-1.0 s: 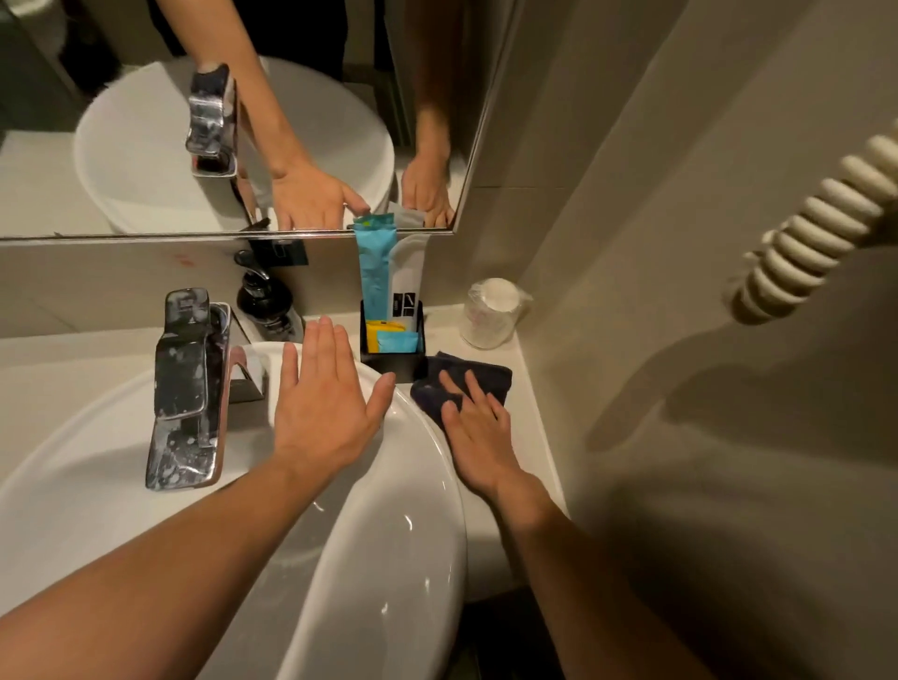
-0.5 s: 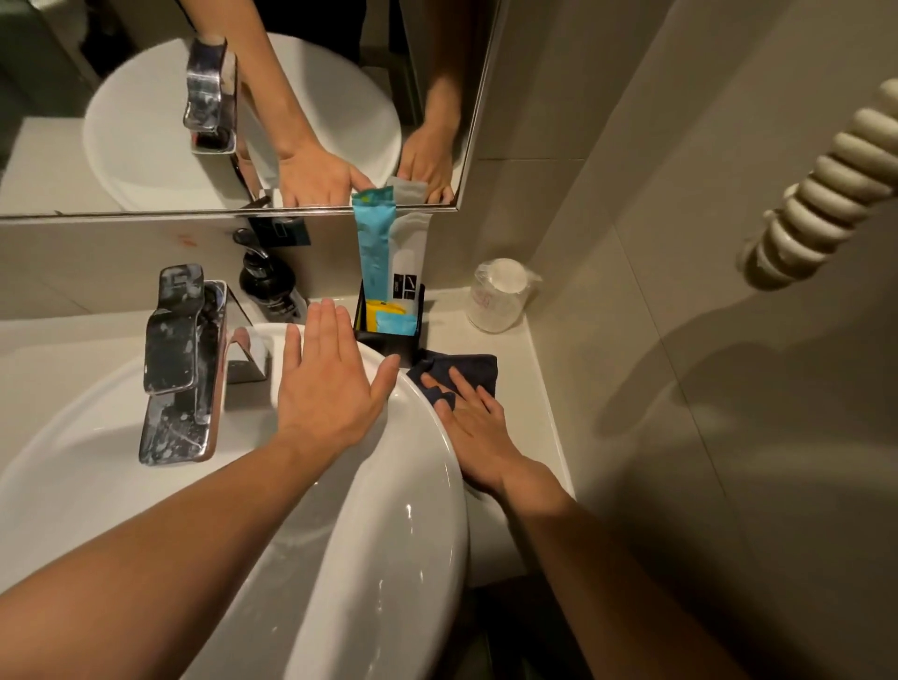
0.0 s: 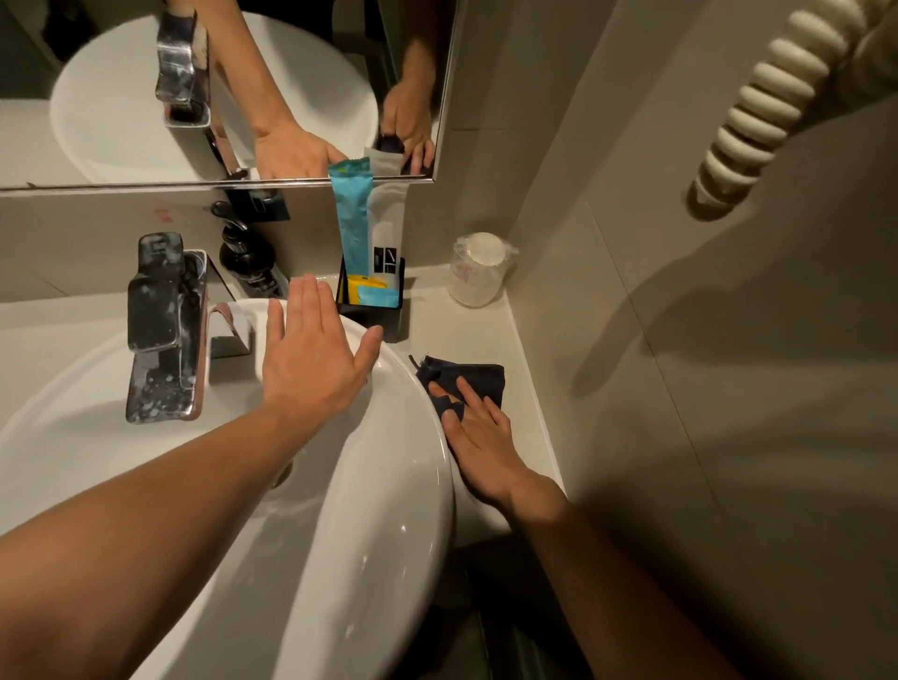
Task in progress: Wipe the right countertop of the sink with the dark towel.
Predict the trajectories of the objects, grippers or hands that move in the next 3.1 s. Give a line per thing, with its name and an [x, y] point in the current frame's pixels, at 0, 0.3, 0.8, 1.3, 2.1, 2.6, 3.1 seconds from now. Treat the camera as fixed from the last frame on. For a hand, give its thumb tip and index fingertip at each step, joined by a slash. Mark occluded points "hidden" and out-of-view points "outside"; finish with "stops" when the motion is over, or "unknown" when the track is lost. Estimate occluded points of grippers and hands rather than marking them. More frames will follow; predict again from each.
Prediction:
dark towel: [462, 387] [481, 430] [493, 499] [473, 584] outside outside outside
left hand: [374, 324]/[319, 282] [373, 326]/[316, 285] [376, 326]/[318, 284] [369, 323]/[315, 282] outside/[302, 644] outside outside
right hand: [447, 409]/[432, 380] [465, 454]/[449, 421] [473, 526]/[457, 487] [482, 595]/[472, 567] [469, 614]/[331, 640] outside outside/[304, 668]

